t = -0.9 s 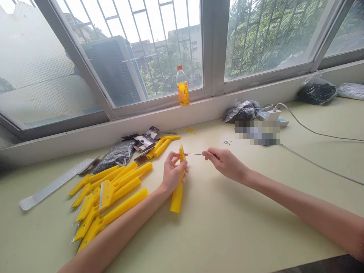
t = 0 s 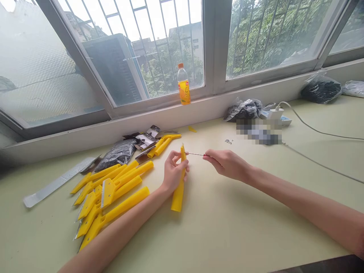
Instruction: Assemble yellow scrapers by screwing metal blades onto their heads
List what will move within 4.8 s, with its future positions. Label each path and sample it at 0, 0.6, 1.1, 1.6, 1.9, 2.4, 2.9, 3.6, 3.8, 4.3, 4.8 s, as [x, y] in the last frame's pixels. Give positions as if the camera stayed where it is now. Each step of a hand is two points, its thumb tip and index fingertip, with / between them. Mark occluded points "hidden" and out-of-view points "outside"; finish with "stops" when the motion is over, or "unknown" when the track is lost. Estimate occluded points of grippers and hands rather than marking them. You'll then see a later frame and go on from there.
yellow plastic scraper: [180, 180] [182, 180] [181, 182] [185, 187] [185, 187] [186, 185] [186, 194] [186, 194] [186, 194] [186, 194] [186, 198]
small screwdriver: [205, 155] [206, 157] [205, 159] [208, 160] [209, 158] [210, 157] [211, 163] [210, 164] [211, 162] [210, 166] [211, 163]
left hand: [191, 160]/[182, 160] [193, 160]/[184, 159] [192, 162]/[185, 160] [197, 166]/[191, 163] [197, 165]/[189, 163] [197, 166]/[192, 161] [197, 172]/[192, 168] [195, 171]/[191, 167] [196, 174]/[193, 169] [195, 173]/[190, 169] [197, 178]/[193, 171]
right hand: [206, 158]/[211, 164] [202, 161]/[212, 165] [203, 154]/[205, 163] [205, 159]/[206, 167] [203, 159]/[204, 164] [205, 156]/[203, 166] [206, 164]/[207, 171] [208, 165]/[212, 173] [204, 162]/[214, 167] [208, 167]/[208, 172] [205, 163]/[209, 172]

